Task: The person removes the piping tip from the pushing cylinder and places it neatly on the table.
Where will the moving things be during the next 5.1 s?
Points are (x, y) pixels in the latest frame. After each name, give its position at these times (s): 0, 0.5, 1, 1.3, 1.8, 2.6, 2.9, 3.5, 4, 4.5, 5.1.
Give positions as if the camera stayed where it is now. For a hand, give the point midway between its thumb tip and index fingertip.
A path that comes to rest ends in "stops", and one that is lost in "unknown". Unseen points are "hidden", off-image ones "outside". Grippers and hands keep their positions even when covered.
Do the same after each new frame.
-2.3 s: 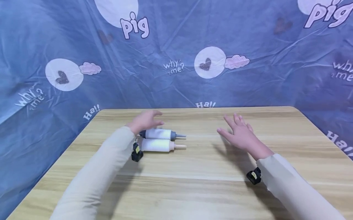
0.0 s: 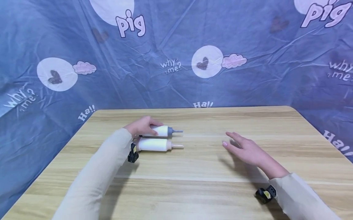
white piping cylinder with blue-grey end: (157, 131) (160, 125) (171, 128) (178, 133) (184, 139) (186, 142) stops
blue-grey screw ring: (170, 131) (174, 125) (187, 130) (195, 135) (202, 140) (204, 142) stops
blue-grey piping tip: (178, 131) (182, 126) (196, 130) (204, 136) (211, 142) (213, 143) stops
left hand: (162, 131) (167, 125) (178, 129) (186, 134) (193, 140) (195, 143) stops
right hand: (230, 138) (226, 135) (217, 131) (211, 133) (206, 140) (206, 144) stops

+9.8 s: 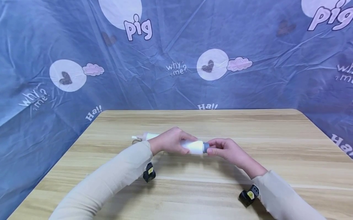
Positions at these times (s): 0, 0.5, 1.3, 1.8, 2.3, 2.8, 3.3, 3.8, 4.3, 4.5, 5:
white piping cylinder with blue-grey end: (189, 147) (189, 147) (188, 147) (187, 148) (187, 147) (188, 142) (184, 134) (172, 130) (167, 127) stops
left hand: (197, 148) (197, 148) (197, 148) (196, 149) (196, 148) (195, 144) (191, 135) (179, 130) (173, 126) stops

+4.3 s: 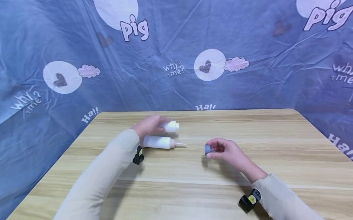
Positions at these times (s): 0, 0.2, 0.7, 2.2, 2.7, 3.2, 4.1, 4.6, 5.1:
left hand: (172, 126) (170, 125) (169, 126) (168, 130) (167, 129) (177, 128) (201, 145) (206, 150) (207, 150)

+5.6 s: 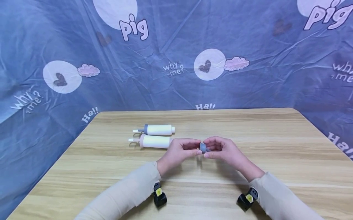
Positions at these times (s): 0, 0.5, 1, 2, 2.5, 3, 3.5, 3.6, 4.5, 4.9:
blue-grey screw ring: (203, 147) (201, 144) (199, 144) (199, 145) (201, 146) (202, 145) (201, 145) (201, 145) (202, 143) (206, 140)
blue-grey piping tip: (208, 150) (208, 146) (207, 146) (206, 147) (198, 145) (197, 145) (196, 145) (196, 144) (197, 144) (200, 141)
left hand: (205, 149) (203, 144) (201, 144) (201, 146) (203, 146) (203, 145) (203, 145) (202, 145) (204, 144) (209, 141)
right hand: (208, 149) (212, 148) (214, 148) (213, 149) (209, 148) (209, 148) (208, 147) (209, 147) (206, 145) (210, 142)

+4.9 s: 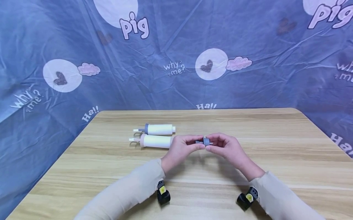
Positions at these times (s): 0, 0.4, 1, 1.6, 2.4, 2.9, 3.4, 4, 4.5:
blue-grey screw ring: (206, 142) (215, 134) (230, 130) (234, 129) (233, 131) (234, 131) (234, 131) (230, 136) (229, 135)
blue-grey piping tip: (201, 142) (207, 133) (212, 127) (214, 128) (211, 135) (229, 143) (231, 137) (224, 138) (215, 136)
left hand: (209, 143) (215, 134) (214, 126) (215, 125) (217, 128) (228, 135) (232, 135) (233, 140) (223, 136)
right hand: (210, 144) (219, 135) (234, 130) (238, 129) (237, 130) (237, 130) (238, 131) (233, 138) (231, 136)

